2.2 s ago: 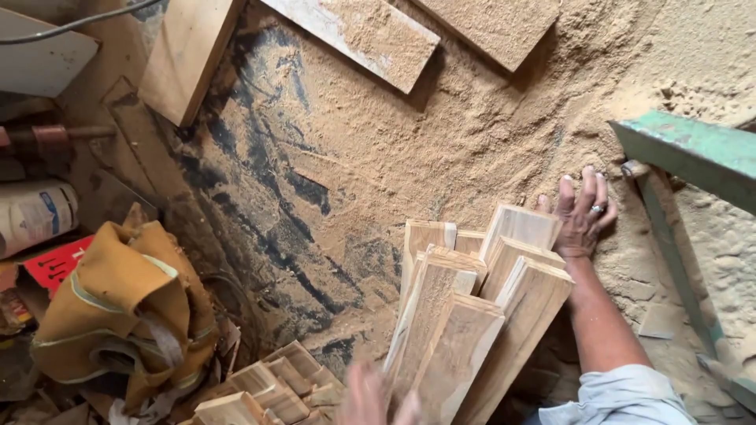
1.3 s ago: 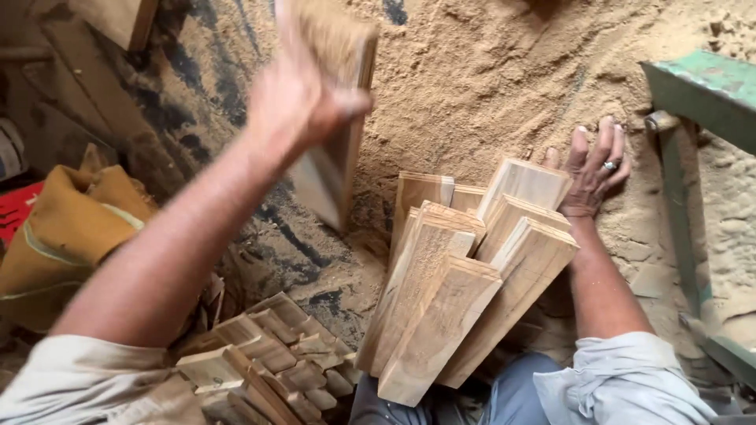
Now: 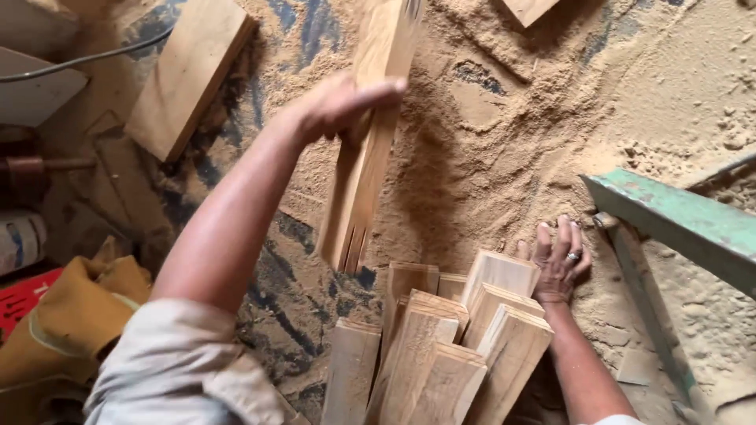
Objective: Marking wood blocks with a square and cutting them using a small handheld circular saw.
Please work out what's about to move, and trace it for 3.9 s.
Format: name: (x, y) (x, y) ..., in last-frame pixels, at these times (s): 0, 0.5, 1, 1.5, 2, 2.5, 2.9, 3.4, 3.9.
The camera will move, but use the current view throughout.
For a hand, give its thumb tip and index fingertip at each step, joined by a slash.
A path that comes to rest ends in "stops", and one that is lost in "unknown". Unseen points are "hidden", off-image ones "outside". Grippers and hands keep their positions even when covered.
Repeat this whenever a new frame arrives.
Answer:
dusty brown wooden plank: (370, 130) (354, 334) (376, 312) (376, 312) (376, 312) (376, 312) (376, 312) (376, 312) hidden
thick brown wood block: (189, 77) (189, 77) (196, 73) (201, 76) (221, 101) (241, 125) (257, 145) (267, 300) outside
left hand: (401, 88)/(384, 98) (356, 351)/(321, 325) (253, 129)/(176, 85) (238, 130)/(161, 88) unknown
right hand: (535, 244)/(542, 225) (520, 244)/(540, 226) (525, 245)/(544, 223) (520, 248)/(541, 227) (521, 249)/(540, 231) (520, 245)/(541, 223) (534, 231)/(556, 209) (569, 311)/(570, 283) outside

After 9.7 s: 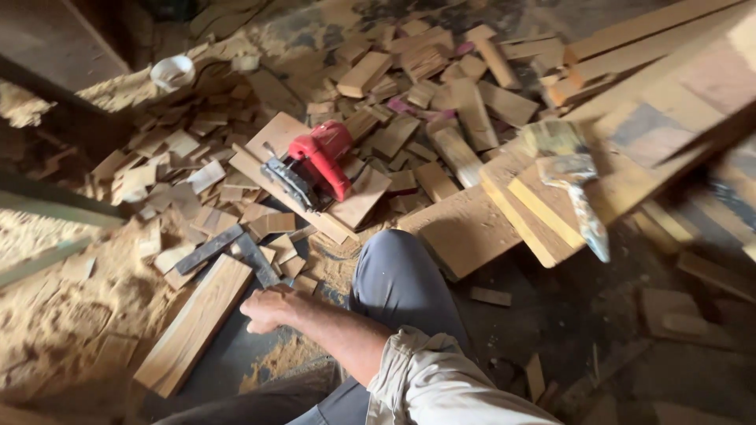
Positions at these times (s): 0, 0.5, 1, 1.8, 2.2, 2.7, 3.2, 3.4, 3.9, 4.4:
thick brown wood block: hidden hidden outside (195, 310) (154, 326) stops
metal try square: (250, 251) (250, 251) (250, 251) (250, 251) (259, 251) (225, 211) (221, 219) (221, 212) (218, 222) (213, 214)
right hand: (255, 329)/(268, 321) (265, 305)/(265, 291) (269, 303)/(262, 287) (271, 295)/(275, 273) (285, 279)/(292, 261) (255, 252)/(257, 241) (243, 258)/(245, 251) (246, 256)/(244, 244) (239, 262)/(243, 257) (237, 258)/(239, 251)

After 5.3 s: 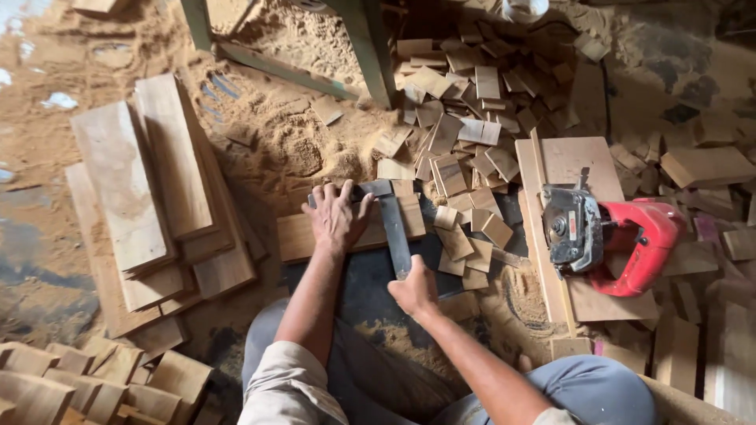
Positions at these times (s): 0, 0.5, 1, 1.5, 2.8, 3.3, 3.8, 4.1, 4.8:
metal try square: (396, 233) (394, 247) (381, 250) (382, 249) (379, 248) stops
red circular saw with wooden base: (602, 236) (602, 236) (602, 233) (484, 253) (442, 254) (441, 250) (442, 247) (440, 241) (433, 230)
left hand: (371, 198)/(350, 183) (377, 193)/(347, 184) (369, 197)/(343, 189) (364, 192)/(343, 189) (354, 187)/(336, 189) stops
right hand: (397, 281)/(407, 271) (581, 213)/(586, 204) (624, 224)/(626, 226) (497, 255)/(498, 242) (453, 262)/(451, 261) (454, 258)/(453, 256) (453, 254)/(455, 252) (453, 249)/(454, 246) (450, 233)/(450, 230)

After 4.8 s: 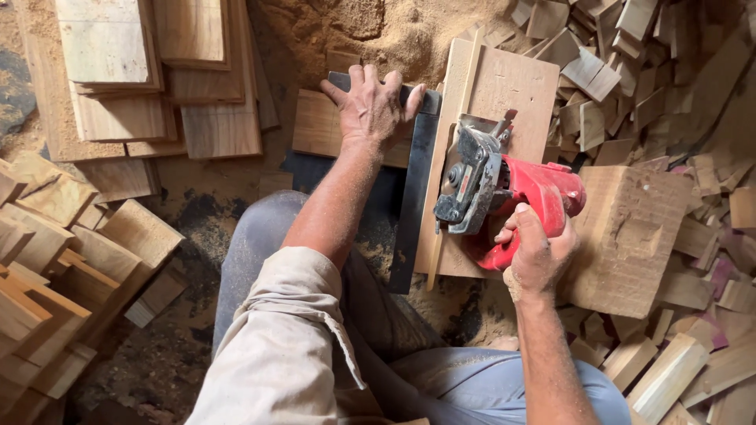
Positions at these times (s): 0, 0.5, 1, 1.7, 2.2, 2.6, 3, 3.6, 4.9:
thick brown wood block: (387, 142) (387, 139) (387, 139) (385, 135) (381, 128) (383, 133) (367, 137) (379, 140) (377, 137)
metal try square: (418, 171) (418, 169) (419, 168) (419, 166) (418, 163) (415, 173) (404, 177) (413, 178) (460, 177)
red circular saw with wooden base: (502, 191) (505, 175) (507, 161) (513, 128) (520, 110) (686, 230) (670, 260) (668, 250) (668, 250)
left hand: (418, 89)/(389, 84) (418, 87)/(390, 82) (418, 87)/(389, 80) (417, 85)/(391, 76) (418, 83)/(391, 74) (395, 93)/(394, 85) (415, 95)/(385, 83) (422, 96)/(396, 81) (428, 111)/(408, 70)
right hand: (524, 206)/(524, 201) (530, 186)/(527, 183) (534, 168)/(531, 166) (541, 125)/(539, 124) (550, 104)/(556, 94) (741, 257)/(750, 239) (739, 280)/(747, 264) (750, 267)/outside (426, 227)/(433, 229)

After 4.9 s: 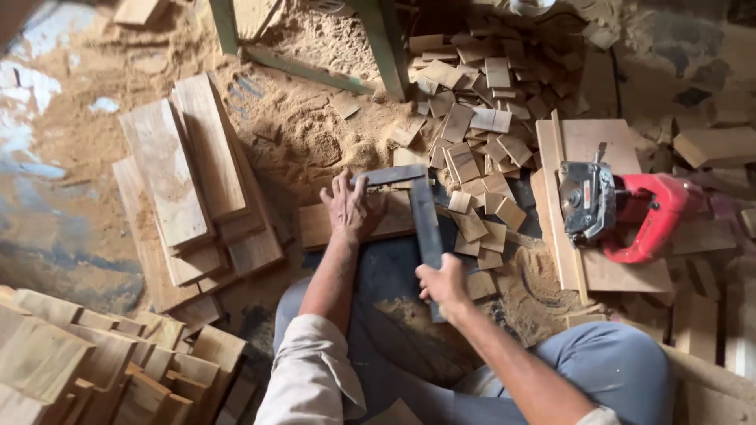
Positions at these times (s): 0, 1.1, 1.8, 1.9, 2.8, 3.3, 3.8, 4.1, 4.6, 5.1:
thick brown wood block: (358, 220) (370, 210) (373, 219) stops
metal try square: (426, 222) (431, 220) (406, 238) (406, 239) (408, 244) (404, 242) stops
red circular saw with wooden base: (620, 209) (620, 209) (620, 209) (624, 205) (498, 248) (478, 254) (476, 251) (475, 249) (473, 243) (473, 242)
left hand: (383, 190)/(361, 172) (376, 188)/(358, 164) (386, 192)/(359, 178) (389, 193)/(361, 179) (391, 196)/(366, 187) stops
right hand: (419, 268)/(427, 268) (426, 266)/(432, 264) (619, 217)/(642, 203) (660, 206)/(689, 194) (503, 247)/(507, 236) (486, 257)/(487, 254) (481, 256)/(482, 255) (479, 252)/(479, 252) (477, 248)/(477, 247) (478, 246)/(478, 243)

